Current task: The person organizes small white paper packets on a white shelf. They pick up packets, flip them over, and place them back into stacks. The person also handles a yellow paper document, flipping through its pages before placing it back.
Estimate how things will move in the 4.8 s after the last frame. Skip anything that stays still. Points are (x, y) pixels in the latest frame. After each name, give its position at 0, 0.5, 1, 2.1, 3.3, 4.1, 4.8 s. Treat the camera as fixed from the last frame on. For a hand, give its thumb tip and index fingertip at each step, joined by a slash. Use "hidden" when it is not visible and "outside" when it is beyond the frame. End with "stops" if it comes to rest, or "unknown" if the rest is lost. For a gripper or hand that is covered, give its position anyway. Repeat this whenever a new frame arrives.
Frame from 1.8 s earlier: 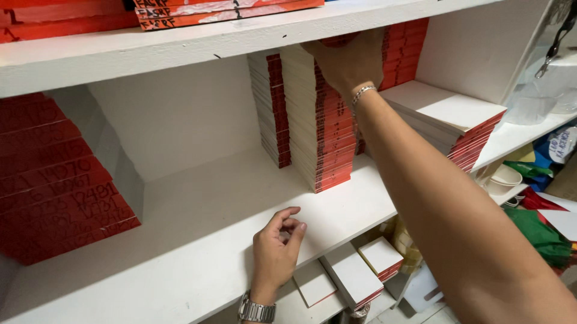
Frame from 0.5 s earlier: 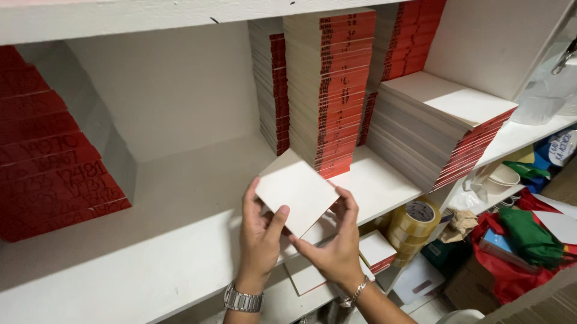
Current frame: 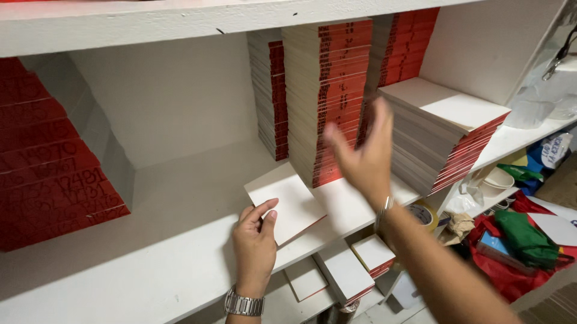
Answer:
white paper pad with red binding: (285, 203) (283, 206) (283, 207) (311, 212) (330, 321) (310, 280) (311, 281)
white paper pad with red binding: (329, 24) (333, 28) (347, 39) (310, 203) (329, 323) (310, 281) (310, 282)
left hand: (273, 217)/(277, 205) (272, 216)/(274, 202) (271, 217)/(273, 203) (284, 234)/(276, 220) outside (299, 285)/(296, 299) (300, 286)/(294, 300)
right hand: (331, 136)/(372, 100) (311, 35)/(345, 16) (341, 64)/(358, 49) (331, 216)/(336, 185) outside outside outside

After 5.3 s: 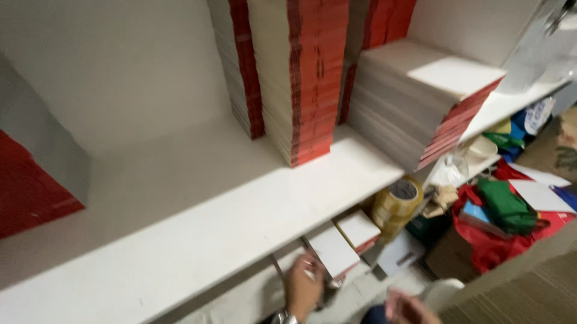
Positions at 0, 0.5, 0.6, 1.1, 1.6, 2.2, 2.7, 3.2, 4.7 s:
yellow printed paper pad: hidden hidden hidden outside (286, 72) (244, 193) (242, 193) (244, 193) (198, 201)
white paper pad with red binding: hidden hidden hidden hidden outside outside outside outside (242, 182)
left hand: (320, 271)/(315, 261) (278, 210)/(281, 202) (272, 212)/(274, 203) (262, 210)/(268, 201) (244, 205)/(266, 191) (243, 206)/(245, 192) (240, 205)/(239, 189) (241, 204)/(239, 189) (213, 204)/(229, 185)

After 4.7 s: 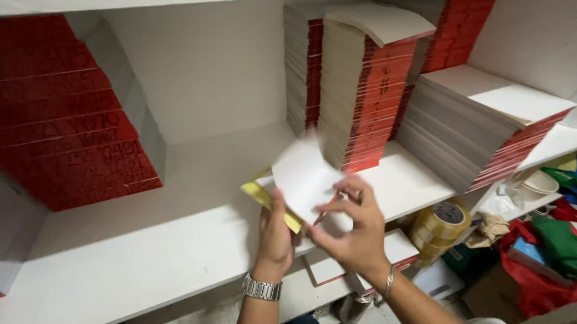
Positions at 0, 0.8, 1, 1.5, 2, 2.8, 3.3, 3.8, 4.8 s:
yellow printed paper pad: (263, 192) (285, 197) (286, 195) hidden hidden hidden hidden hidden hidden
white paper pad with red binding: (307, 178) (325, 189) (325, 196) (325, 198) (361, 300) (325, 257) (328, 263) (329, 265) (331, 268)
left hand: (278, 195)/(289, 182) (303, 206)/(294, 191) (303, 214)/(295, 188) (308, 218)/(303, 192) (338, 304)/(332, 292) (311, 261)/(310, 267) (316, 265)/(313, 279) (316, 268)/(316, 278) (328, 291)/(313, 287)
right hand: (310, 225)/(319, 210) (352, 196)/(361, 162) (346, 208)/(359, 162) (343, 214)/(342, 181) (384, 316)/(375, 292) outside outside stops

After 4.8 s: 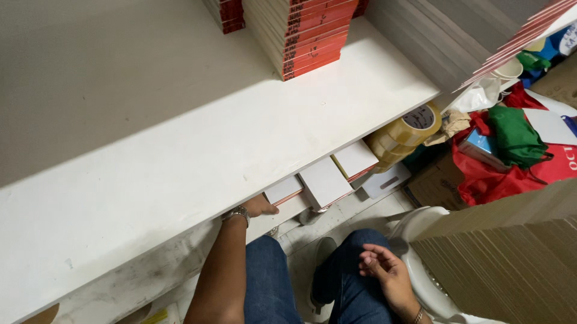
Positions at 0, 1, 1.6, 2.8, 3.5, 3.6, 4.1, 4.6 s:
white paper pad with red binding: (283, 190) (281, 191) (282, 191) (284, 188) (279, 187) (279, 191) (277, 193) (271, 203)
left hand: (281, 214)/(266, 210) (280, 219)/(264, 200) (280, 222)/(264, 194) (284, 217)/(274, 201) (292, 213)/(281, 182) (292, 215)/(281, 181) (293, 205)/(288, 195) (309, 208)/(303, 195)

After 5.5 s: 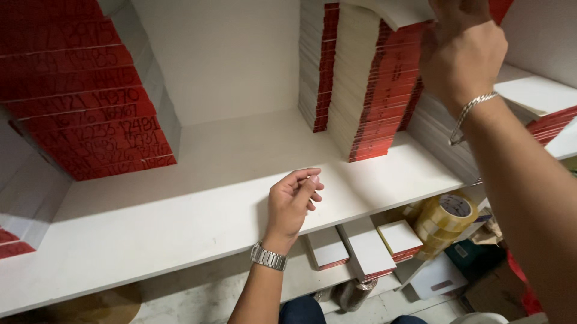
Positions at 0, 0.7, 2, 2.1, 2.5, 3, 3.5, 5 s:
white pad with dark picture cover: (401, 11) (310, 139) (295, 174) (296, 175) (296, 176) (296, 176) (296, 176) (292, 197)
white paper pad with red binding: hidden hidden hidden hidden hidden (392, 20) (392, 21) (286, 172)
left hand: (316, 183)/(320, 177) (296, 178)/(305, 177) (290, 181)/(282, 176) (290, 181)/(282, 176) (291, 181)/(283, 174) (291, 181)/(282, 177) (290, 181)/(282, 177) (263, 168)/(277, 175)
right hand: (435, 38)/outside (330, 117)/(328, 117) (408, 22)/(415, 25) (407, 20)/(411, 30) (409, 21)/(407, 23) (413, 21)/(415, 26) (404, 29)/(412, 28) (311, 184)/(301, 177)

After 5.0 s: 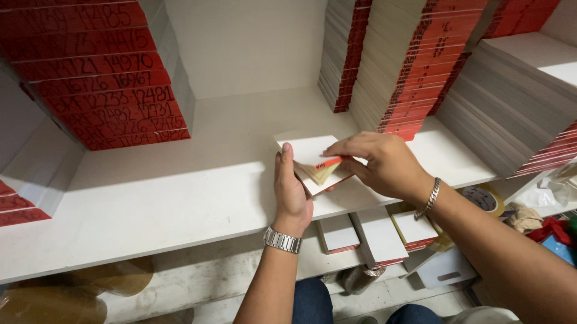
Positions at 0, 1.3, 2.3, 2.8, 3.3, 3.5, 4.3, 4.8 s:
white pad with dark picture cover: (316, 180) (345, 154) (340, 154) (342, 155) (341, 155) (340, 154) (390, 196) (365, 279)
white paper pad with red binding: (311, 153) (345, 139) (338, 137) (340, 135) (336, 135) (338, 137) hidden hidden
left hand: (286, 148)/(300, 156) (327, 169)/(315, 145) (322, 165)/(304, 129) (323, 164)/(321, 138) (320, 164)/(319, 138) (318, 167)/(304, 136) (360, 231)/(347, 196) (351, 300)/(353, 292)
right hand: (338, 168)/(327, 160) (367, 160)/(376, 120) (365, 150)/(357, 137) (363, 148)/(354, 130) (363, 148)/(348, 134) (360, 150)/(347, 122) (414, 216)/(406, 203) (379, 293)/(372, 285)

